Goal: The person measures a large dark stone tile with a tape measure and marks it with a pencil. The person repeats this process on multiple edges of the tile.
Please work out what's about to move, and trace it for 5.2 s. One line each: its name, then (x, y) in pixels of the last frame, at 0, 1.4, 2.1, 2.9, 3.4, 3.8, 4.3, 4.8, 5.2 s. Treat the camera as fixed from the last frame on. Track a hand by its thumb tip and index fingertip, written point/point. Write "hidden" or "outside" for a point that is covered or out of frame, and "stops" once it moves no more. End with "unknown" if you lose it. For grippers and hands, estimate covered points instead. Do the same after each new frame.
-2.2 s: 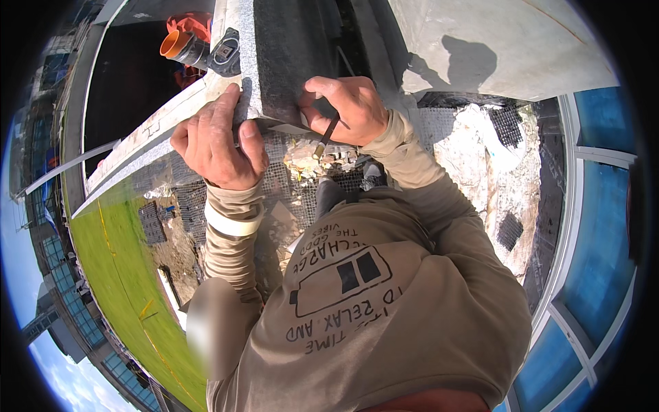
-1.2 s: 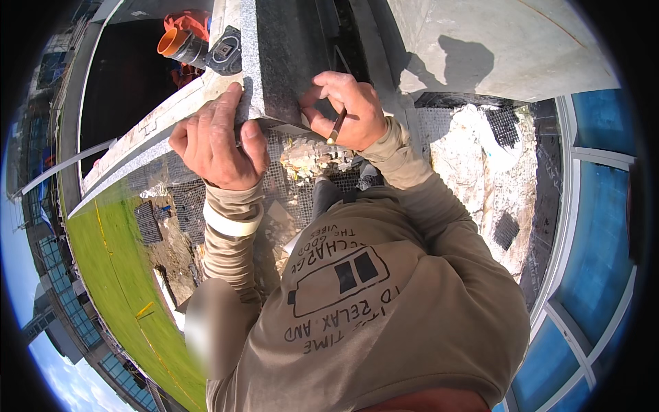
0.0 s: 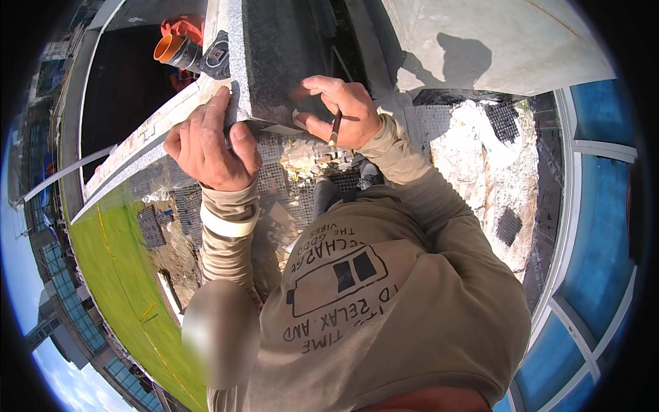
black pencil with gold end: (337, 126) (338, 105) (327, 118) (324, 92) (312, 78) (309, 74) (312, 86) (309, 79) (306, 77)
strip of masking tape: (299, 117) (303, 123) (318, 134) (281, 121) (273, 112) (267, 108) (268, 110) stops
left hand: (241, 118)/(222, 88) (306, 134)/(305, 138) (328, 156)/(333, 152) (259, 113)/(256, 110) (257, 109)/(251, 102) (248, 100)/(243, 87) (241, 106)/(246, 93) (247, 115)/(248, 111) (248, 113)/(249, 112)
right hand: (308, 114)/(306, 81) (308, 131)/(321, 85) (308, 128)/(307, 123) (289, 132)/(305, 114) (282, 124)/(302, 106) (280, 123)/(294, 103) (283, 126)/(289, 109) stops

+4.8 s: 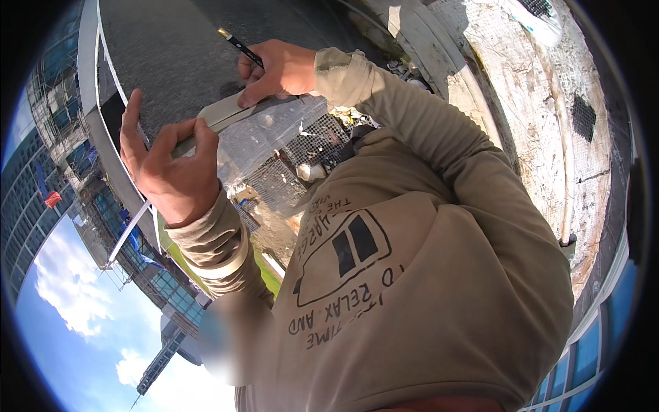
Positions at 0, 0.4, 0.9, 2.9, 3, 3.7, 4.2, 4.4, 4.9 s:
black pencil with gold end: (245, 51) (242, 51) (243, 51) (248, 51) (241, 56) (244, 49) (230, 55) stops
strip of masking tape: (221, 109) (222, 110) (223, 110) (227, 123) (227, 123) (226, 109) (222, 114) (223, 113) (215, 114)
left hand: (194, 130)/(193, 127) (194, 129)/(193, 128) (198, 128)/(195, 128) (170, 135)/(145, 135) (175, 139)/(149, 136) (181, 115)/(183, 98) (204, 106)/(196, 112) (205, 111)/(198, 113) (205, 104)/(187, 107)
right hand: (243, 107)/(248, 82) (244, 109)/(252, 83) (245, 109)/(252, 81) (238, 112)/(257, 75) (232, 124)/(248, 83) (242, 112)/(245, 71) (233, 117)/(238, 79) stops

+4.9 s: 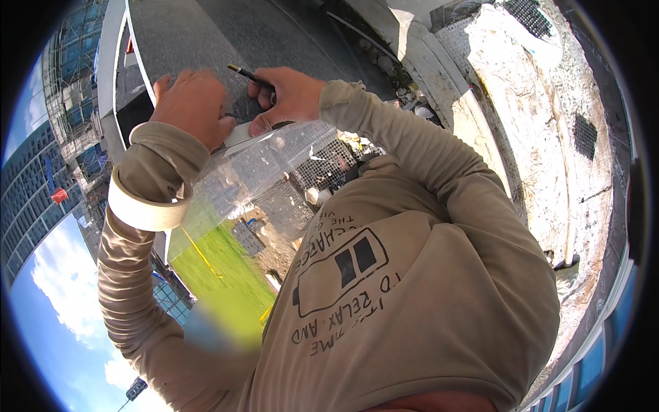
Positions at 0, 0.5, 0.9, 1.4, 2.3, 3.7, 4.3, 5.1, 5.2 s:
black pencil with gold end: (252, 78) (254, 75) (277, 71) (303, 82) (373, 79) (356, 182) (495, 102) (384, 124) (381, 125)
black tape measure with green blade: hidden hidden hidden hidden (158, 146) (331, 225) (272, 254) (159, 241) (147, 244)
left hand: (228, 124)/(211, 125) (222, 122)/(211, 91) (246, 159)/(242, 135) (236, 154)/(238, 140) (147, 154)/(135, 144) (325, 245)/(342, 182) (288, 262)/(283, 230) (161, 220)/(155, 209) (154, 223)/(146, 213)
right hand: (253, 138)/(258, 101) (248, 128)/(265, 93) (261, 119)/(284, 88) (279, 124)/(300, 86) (345, 100)/(367, 71) (341, 219)/(342, 191) (478, 97)/(472, 85) (386, 106)/(388, 103) (384, 107)/(386, 105)

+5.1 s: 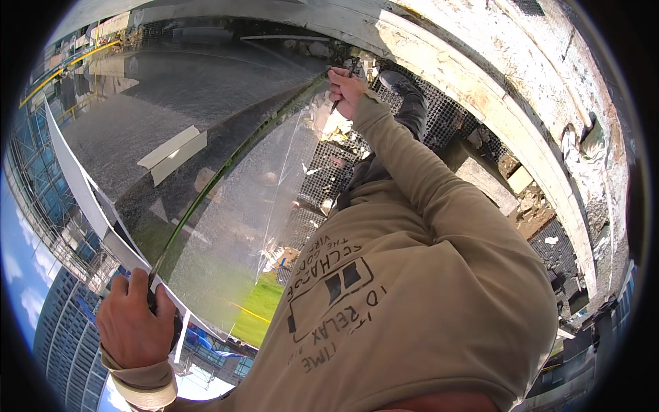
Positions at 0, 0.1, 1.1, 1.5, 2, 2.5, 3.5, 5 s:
black pencil with gold end: (341, 90) (339, 94) (321, 102) (322, 99) (323, 99) (324, 94) (322, 95) (234, 149)
black tape measure with green blade: (163, 317) (153, 325) (112, 350) (101, 338) (121, 311) (121, 273) (120, 265) (122, 275)
left hand: (147, 293)/(136, 284) (143, 299)/(130, 292) (95, 326)/(89, 324) (72, 311)/(68, 302) (96, 265)/(89, 278) (114, 209)/(97, 223) (116, 198)/(99, 224) (101, 228)/(112, 198)
right hand: (330, 71)/(331, 68) (330, 75)/(332, 73) (309, 92)/(308, 92) (310, 88)/(310, 92) (312, 87)/(313, 91) (311, 84)/(313, 88) (313, 85)/(312, 91) (199, 161)/(191, 153)

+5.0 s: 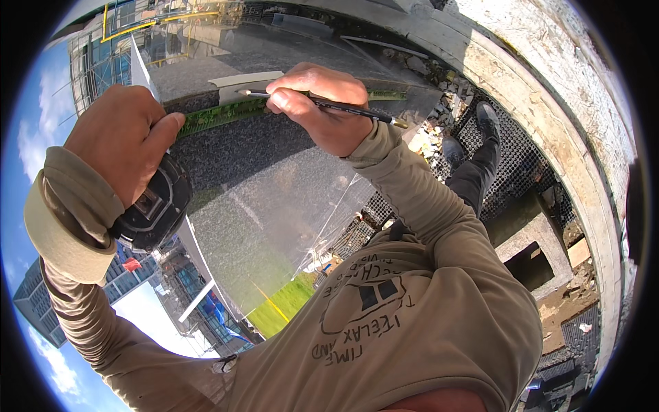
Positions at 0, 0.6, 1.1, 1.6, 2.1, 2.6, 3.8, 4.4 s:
black pencil with gold end: (321, 104) (322, 104) (321, 105) (324, 106) (324, 103) (355, 73) (412, 116) hidden
black tape measure with green blade: (152, 206) (153, 206) (154, 207) (152, 209) (153, 208) (159, 207) (206, 259) (136, 288)
left hand: (148, 142)/(171, 114) (150, 143)/(169, 118) (171, 127)/(151, 126) (171, 128)/(153, 130) (169, 125)/(149, 133) (176, 119)/(152, 131) (184, 162)/(161, 177) (150, 132)/(127, 165)
right hand: (279, 103)/(272, 95) (279, 100)/(270, 93) (279, 103)/(270, 92) (280, 102)/(272, 93) (281, 98)/(271, 92) (321, 64)/(307, 54) (409, 109)/(408, 110) (399, 84)/(400, 86)

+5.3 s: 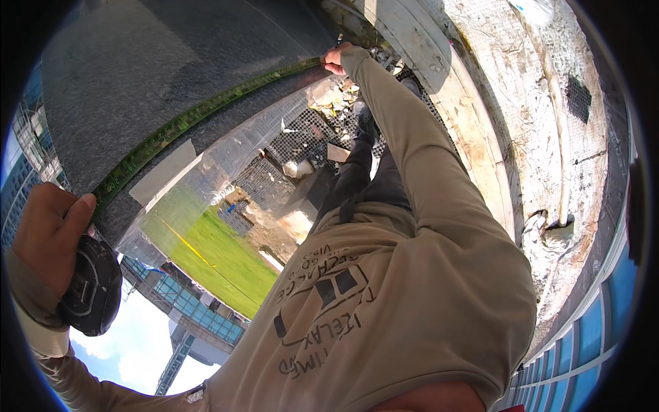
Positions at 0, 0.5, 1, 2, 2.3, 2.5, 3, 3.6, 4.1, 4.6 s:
black tape measure with green blade: (90, 286) (60, 287) (70, 295) (92, 294) (85, 294) (76, 287) (93, 276) (95, 265) (77, 267) (77, 273)
left hand: (77, 206)/(69, 213) (77, 195)/(70, 205) (77, 189)/(74, 204) (92, 220)/(83, 232) (81, 210)/(74, 223) (74, 202)/(66, 218) (96, 202)/(85, 229) (94, 194)/(80, 226) (81, 212)/(81, 210) (79, 218)/(79, 211)

